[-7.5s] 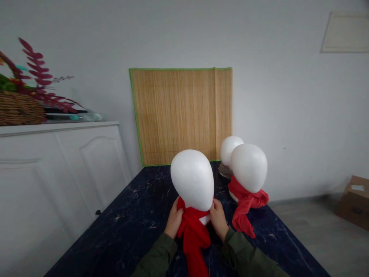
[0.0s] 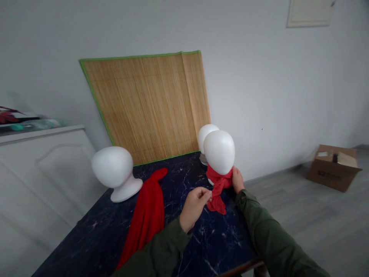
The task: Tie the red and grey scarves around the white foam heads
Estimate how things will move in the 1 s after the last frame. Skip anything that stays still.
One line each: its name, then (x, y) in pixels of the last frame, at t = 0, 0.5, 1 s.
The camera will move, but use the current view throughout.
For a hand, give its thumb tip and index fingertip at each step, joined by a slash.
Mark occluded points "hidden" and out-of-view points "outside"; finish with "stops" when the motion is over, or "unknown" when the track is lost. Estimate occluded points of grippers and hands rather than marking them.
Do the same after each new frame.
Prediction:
white foam head: (219, 154) (215, 152) (183, 169)
coral red scarf: (219, 185) (221, 184) (195, 211)
right hand: (233, 167)/(228, 167) (228, 167)/(223, 166) (202, 183)/(201, 181)

